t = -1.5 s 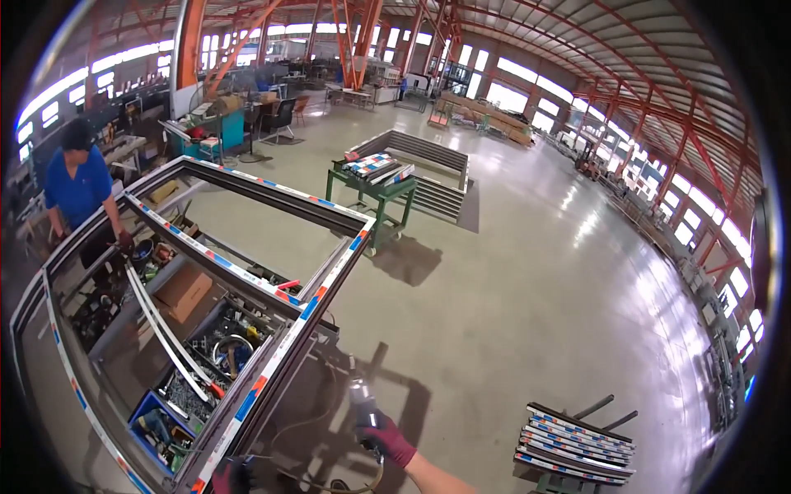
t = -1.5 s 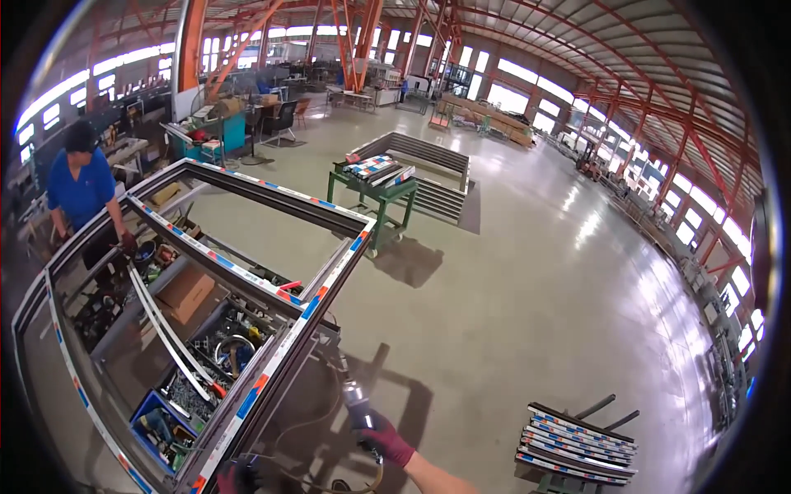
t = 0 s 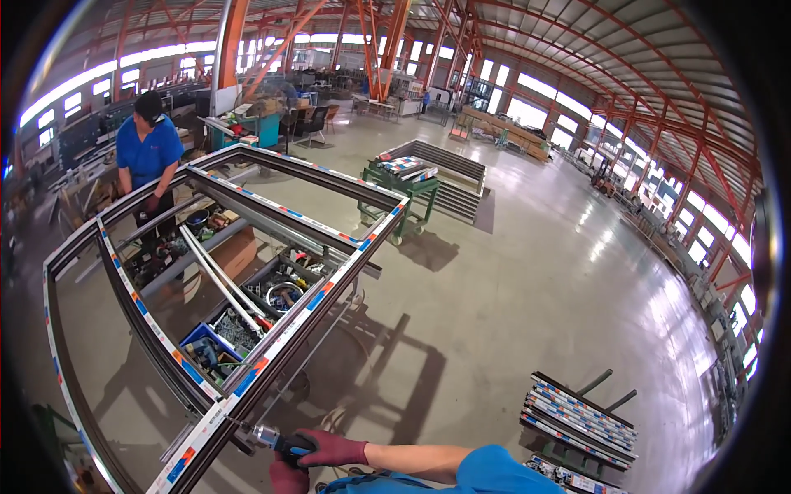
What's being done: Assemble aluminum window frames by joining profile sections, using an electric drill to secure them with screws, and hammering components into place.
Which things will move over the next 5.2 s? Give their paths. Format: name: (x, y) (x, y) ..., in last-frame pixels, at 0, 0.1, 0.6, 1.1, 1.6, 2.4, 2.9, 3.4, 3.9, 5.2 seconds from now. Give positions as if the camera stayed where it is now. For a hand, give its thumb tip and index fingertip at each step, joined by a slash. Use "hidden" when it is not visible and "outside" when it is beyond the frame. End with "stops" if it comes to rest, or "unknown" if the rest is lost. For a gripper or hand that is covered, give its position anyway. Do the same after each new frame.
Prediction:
pneumatic screwdriver drill: (277, 441) (280, 445) (331, 444) (339, 452) (325, 441) (290, 453) (276, 454) (275, 455) (272, 453) (263, 440)
blue screw: hidden hidden (261, 442) (274, 454) (266, 415) (244, 418) (236, 415) stops
left hand: (298, 458)/(297, 454) (294, 457)/(295, 456) (263, 446)/(261, 434) (276, 455)/(276, 449) (272, 445)/(265, 435) (244, 390)/(224, 395) (238, 387)/(220, 389) (235, 386)/(219, 388) (233, 386)/(220, 386) (233, 386)/(226, 385)
right hand: (302, 463)/(290, 440) (306, 462)/(298, 431) (358, 458)/(340, 441) (369, 462)/(349, 446) (344, 461)/(337, 439) (300, 473)/(306, 457) (285, 474)/(293, 459) (282, 475)/(293, 458) (279, 474)/(291, 456) (272, 461)/(283, 445)

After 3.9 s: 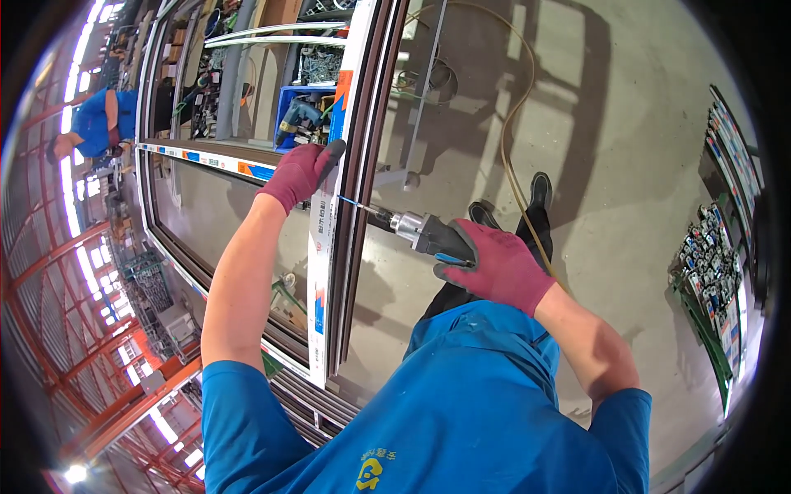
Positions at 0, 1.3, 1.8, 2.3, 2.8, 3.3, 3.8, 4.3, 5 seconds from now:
pneumatic screwdriver drill: (428, 233) (403, 214) (421, 237) (437, 234) (440, 214) (433, 209) (435, 201) (430, 201) (421, 199)
blue screw: hidden hidden (350, 209) (375, 211) (388, 197) (381, 195) (362, 189) stops
left hand: (334, 148)/(323, 157) (334, 148)/(329, 149) (331, 204)/(331, 180) (365, 207)/(366, 187) (383, 194)/(386, 178) (375, 193)/(381, 177) (353, 151)/(329, 145) (365, 147)/(335, 145) (363, 145)/(337, 148)
right hand: (444, 274)/(457, 223) (429, 254)/(441, 207) (457, 282)/(460, 232) (463, 279)/(473, 228) (464, 257)/(474, 208) (467, 250)/(471, 201) (469, 244)/(469, 196) (460, 239)/(464, 197) (448, 237)/(454, 189)

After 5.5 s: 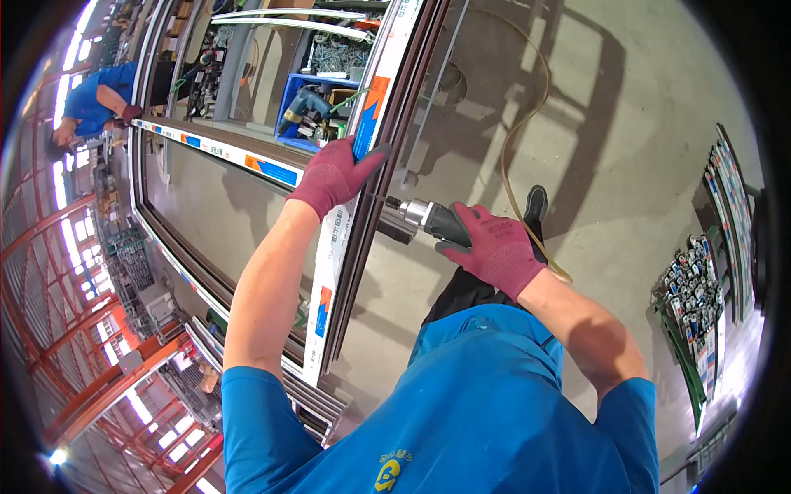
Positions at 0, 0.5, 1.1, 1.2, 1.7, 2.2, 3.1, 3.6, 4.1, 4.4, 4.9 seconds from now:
pneumatic screwdriver drill: (433, 219) (483, 206) (415, 71) (407, 84) (375, 60) (356, 54) stops
large aluminum window frame: (235, 106) (235, 106) (234, 81) (230, 81) (243, 72) (209, 92) (220, 82) (220, 82) (218, 76) (198, 79) (197, 80)
short white aluminum strip: hidden hidden hidden hidden (334, 300) (323, 308) (302, 318) (223, 115) (331, 30) (347, 34) (347, 34)
long white aluminum strip: (289, 11) (289, 11) (289, 11) (289, 11) (289, 11) (289, 11) (289, 11) (289, 11) (289, 11) (283, 13) outside
left hand: (378, 154)/(356, 148) (391, 152)/(361, 149) (404, 159)/(370, 137) (403, 159)/(362, 123) (361, 282)/(342, 282) (354, 251)/(357, 267) (347, 250)/(334, 252) (273, 212)/(230, 221) (304, 165)/(266, 185) (296, 165)/(259, 188) (313, 164)/(284, 187)
right hand: (447, 252)/(457, 206) (489, 236)/(503, 205) (446, 68)/(441, 75) (443, 65)/(437, 67) (378, 64)/(371, 57) (497, 116)/(495, 118) (344, 255)/(326, 240) (348, 32)/(335, 20) (392, 25)/(403, 19) (357, 43)/(362, 32) (341, 27)/(347, 26)

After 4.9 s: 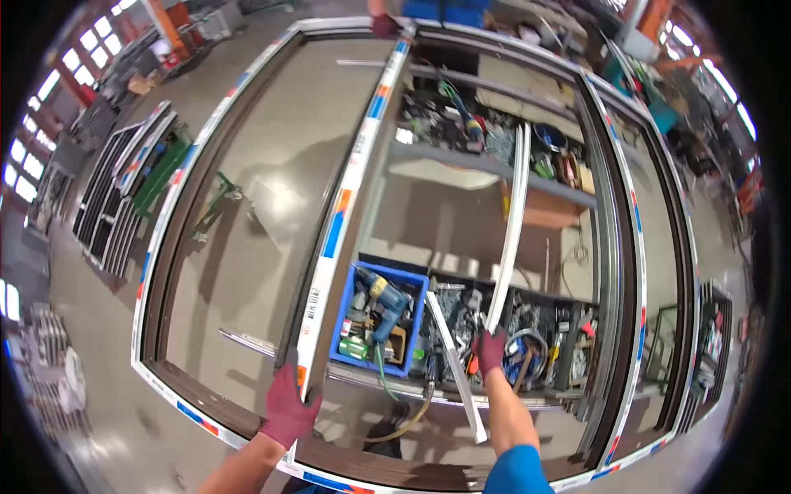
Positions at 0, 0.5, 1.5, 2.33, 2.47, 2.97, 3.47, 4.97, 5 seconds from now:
large aluminum window frame: (408, 228) (374, 222) (392, 244) stops
long white aluminum strip: (513, 235) (444, 259) (168, 171) (185, 122) (188, 121) stops
left hand: (300, 397)/(273, 365) (327, 394)/(300, 353) (147, 300)/(147, 296) (151, 312)/(148, 301) (152, 314)/(147, 302) (149, 311)/(142, 299) (149, 318)/(142, 312) (257, 315)/(260, 301) (255, 309)/(255, 294)
right hand: (460, 325)/(461, 325) (376, 462)/(394, 444) (158, 245)/(168, 250) (161, 203)/(182, 200) (165, 201)/(189, 194) (176, 196)/(196, 187) (113, 198)/(112, 182) (414, 470)/(430, 455) (414, 472)/(430, 457)

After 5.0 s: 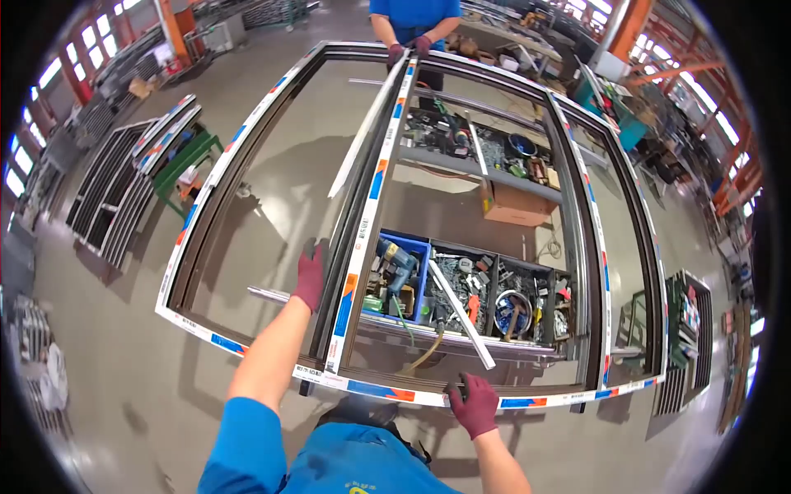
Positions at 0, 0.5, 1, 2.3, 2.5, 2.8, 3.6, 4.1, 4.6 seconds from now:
wooden-handled hammer: (514, 317) (514, 317) (514, 317) (517, 316) (522, 322) (522, 319) (512, 341) (505, 335) (500, 325)
long white aluminum strip: (367, 123) (379, 137) (384, 144) (401, 130) (402, 118) (387, 112) (387, 116) (388, 115) (380, 140)
left hand: (321, 246)/(317, 240) (333, 203)/(331, 198) (366, 176)/(365, 180) (373, 198)/(348, 177) (377, 197)/(350, 176) (375, 205)/(350, 182) (367, 201)/(361, 189) (384, 210)/(361, 191) (378, 202)/(357, 193)
right hand: (450, 392)/(462, 377) (452, 401)/(461, 383) (454, 414)/(464, 395) (513, 320)/(520, 318) (517, 322)/(525, 316) (521, 325)/(526, 322) (510, 344)/(511, 346) (504, 348)/(509, 348) (501, 317)/(503, 315)

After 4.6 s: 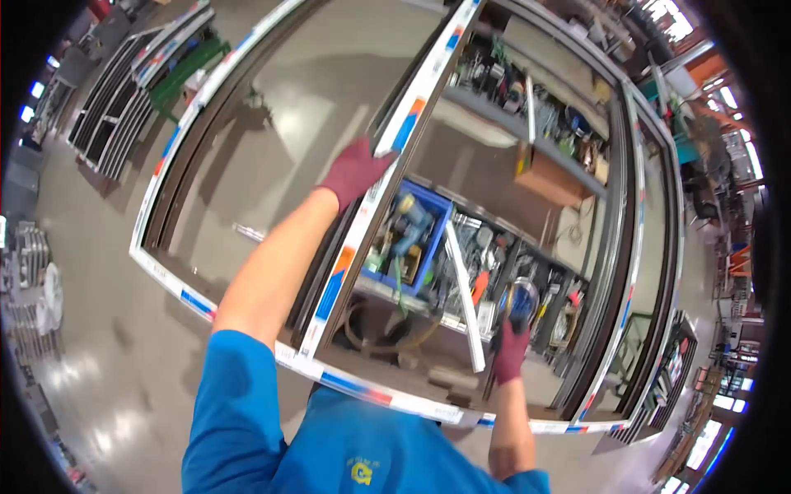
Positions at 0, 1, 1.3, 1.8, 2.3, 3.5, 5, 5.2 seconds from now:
wooden-handled hammer: (504, 333) (394, 232) (369, 194) (383, 175) (457, 186) (403, 117) (379, 140) (358, 96)
small aluminum profile block: hidden (361, 284) (327, 237) (327, 208) (377, 166) (376, 167) (398, 166) (395, 167)
left hand: (403, 157)/(379, 136) (363, 285)/(360, 267) (323, 249)/(319, 236) (325, 207)/(329, 208) (385, 164)/(375, 171) (382, 169)/(387, 173) (401, 171)/(398, 182) (402, 174)/(400, 182)
right hand: (508, 324)/(511, 322) (418, 264)/(424, 236) (408, 223)/(396, 196) (418, 190)/(408, 171) (487, 213)/(484, 191) (416, 115)/(426, 108) (374, 121)/(382, 117) (359, 105)/(371, 109)

